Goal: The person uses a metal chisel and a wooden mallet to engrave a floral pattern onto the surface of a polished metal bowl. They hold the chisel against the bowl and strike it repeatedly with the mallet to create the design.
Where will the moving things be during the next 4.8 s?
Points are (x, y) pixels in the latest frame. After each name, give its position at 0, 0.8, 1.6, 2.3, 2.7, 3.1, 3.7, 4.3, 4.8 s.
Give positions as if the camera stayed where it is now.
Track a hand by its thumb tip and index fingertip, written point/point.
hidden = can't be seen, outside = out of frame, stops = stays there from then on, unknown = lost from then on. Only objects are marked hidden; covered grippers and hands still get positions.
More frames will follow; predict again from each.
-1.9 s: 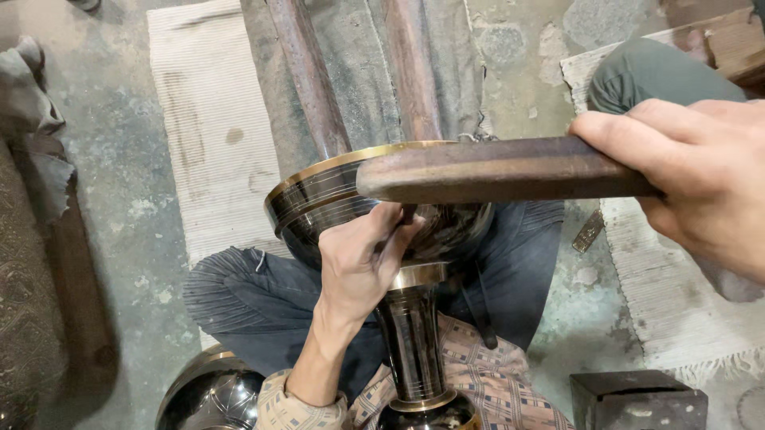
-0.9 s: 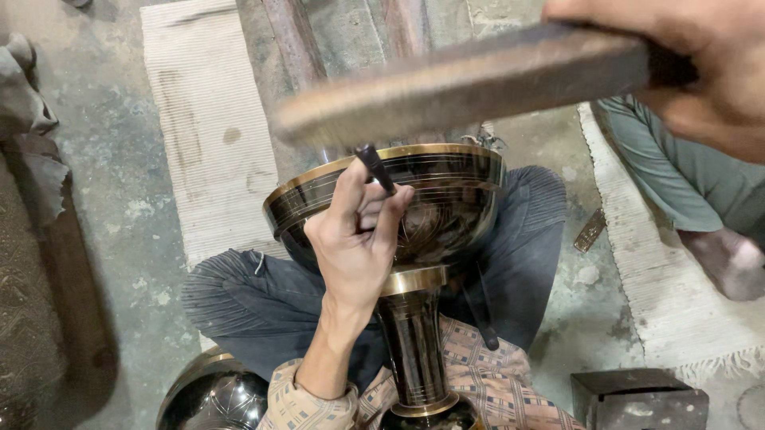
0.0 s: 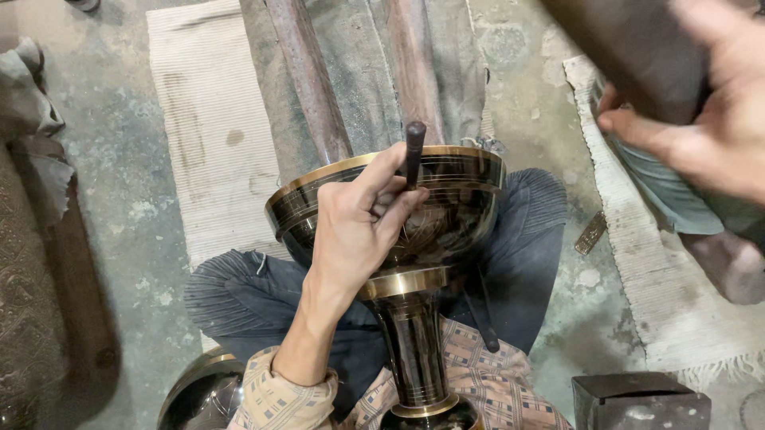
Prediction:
dark metal chisel: (412, 170) (423, 178) (428, 185) (419, 207) (427, 204) (387, 171) (435, 168) (436, 171) (418, 171)
flat wooden mallet: (639, 48) (696, 65) (617, 113) (560, 171) (588, 167) (635, 140) (570, 189) (648, 112) (615, 85)
left hand: (417, 193)/(410, 144) (427, 203)/(426, 147) (426, 211)/(428, 161) (429, 221)/(427, 177) (428, 226)/(426, 182) (404, 190)/(401, 146) (438, 191)/(456, 135) (434, 196)/(452, 144) (419, 197)/(421, 143)
right hand: (613, 117)/(597, 47) (609, 137)/(606, 107) (624, 173)/(615, 123) (632, 185)/(612, 141) (640, 196)/(630, 154) (621, 213)/(630, 155) (590, 230)/(598, 176) (604, 187)/(615, 123) (619, 146)/(611, 68)

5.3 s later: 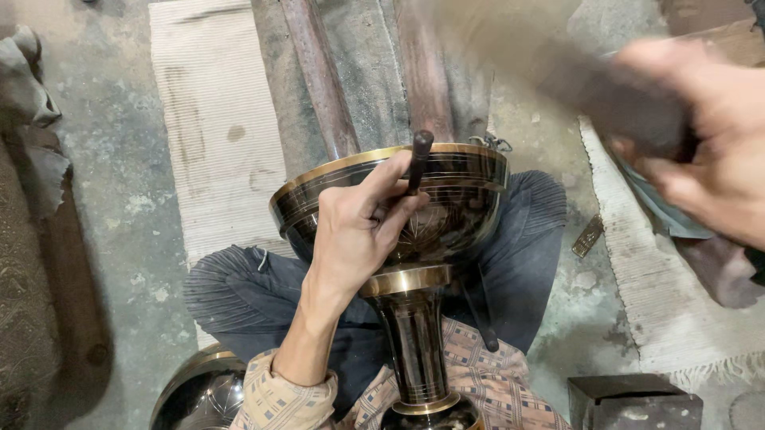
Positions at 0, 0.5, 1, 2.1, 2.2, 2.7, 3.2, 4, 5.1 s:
dark metal chisel: (416, 174) (415, 179) (425, 188) (450, 183) (452, 184) (431, 172) (416, 176) (409, 181) (430, 170)
flat wooden mallet: (592, 86) (653, 70) (626, 113) (640, 150) (584, 181) (581, 127) (566, 124) (561, 115) (582, 185)
left hand: (422, 195)/(418, 147) (419, 200)/(414, 157) (428, 212)/(427, 166) (442, 204)/(467, 153) (445, 205)/(470, 153) (428, 197)/(439, 147) (422, 197)/(417, 147) (417, 201)/(411, 154) (433, 199)/(451, 150)
right hand: (638, 145)/(608, 72) (614, 136)/(603, 57) (624, 176)/(618, 111) (593, 215)/(614, 173) (600, 206)/(616, 166) (629, 173)/(620, 118) (642, 154)/(619, 86) (622, 146)/(598, 82) (597, 230)/(600, 178)

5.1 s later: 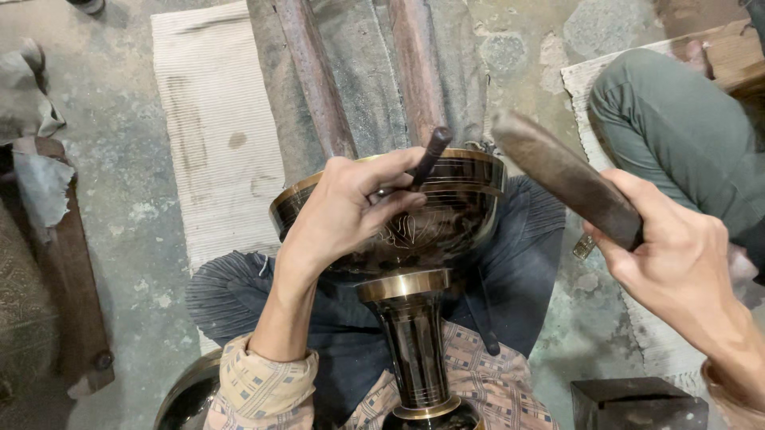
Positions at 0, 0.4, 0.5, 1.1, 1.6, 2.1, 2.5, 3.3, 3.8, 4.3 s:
dark metal chisel: (422, 172) (430, 174) (433, 178) (416, 174) (417, 182) (419, 172) (421, 177) (429, 195) (443, 208) (469, 226)
flat wooden mallet: (576, 185) (561, 183) (615, 150) (555, 144) (543, 150) (561, 196) (584, 149) (536, 212) (564, 213) (580, 251)
left hand: (426, 200)/(441, 152) (428, 199)/(447, 150) (429, 205)/(450, 154) (418, 197)/(426, 147) (418, 204)/(420, 157) (420, 197)/(432, 148) (422, 200)/(437, 156) (431, 218)/(429, 174) (440, 228)/(457, 192) (447, 241)/(481, 210)
right hand: (592, 231)/(594, 178) (583, 225)/(587, 173) (585, 214)/(597, 167) (607, 174)/(595, 112) (596, 180)/(584, 114) (596, 221)/(572, 163) (587, 192)/(601, 138) (554, 251)/(556, 201) (579, 235)/(608, 198) (580, 267)/(608, 246)

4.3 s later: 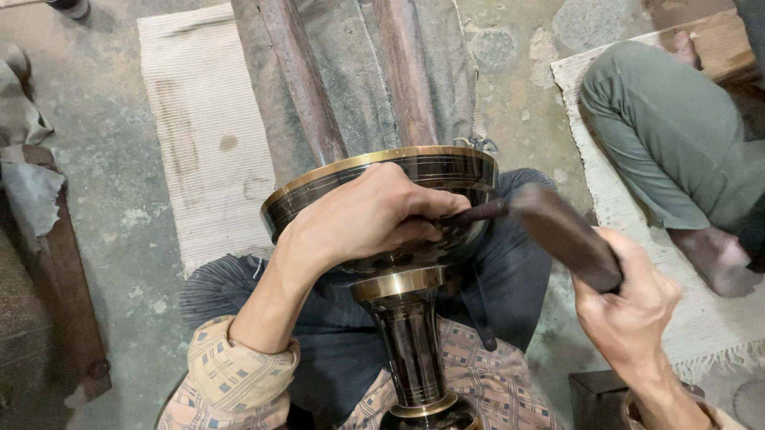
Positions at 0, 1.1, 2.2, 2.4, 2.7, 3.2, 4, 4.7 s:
dark metal chisel: (459, 219) (436, 184) (452, 214) (456, 218) (447, 214) (427, 184) (445, 208) (426, 184)
flat wooden mallet: (570, 241) (536, 235) (562, 234) (556, 243) (556, 238) (548, 210) (565, 230) (536, 235)
left hand: (437, 235)/(470, 203) (432, 211)/(443, 164) (432, 232)/(465, 199) (431, 237)/(466, 208) (430, 231)/(461, 198) (425, 210)/(442, 166) (426, 226)/(450, 197) (423, 211)/(445, 164)
right hand: (571, 257)/(597, 235) (558, 259)/(552, 214) (563, 261)/(591, 231) (562, 264)/(590, 239) (562, 267)/(584, 237) (554, 249)/(566, 211) (566, 251)/(592, 216) (553, 264)/(556, 214)

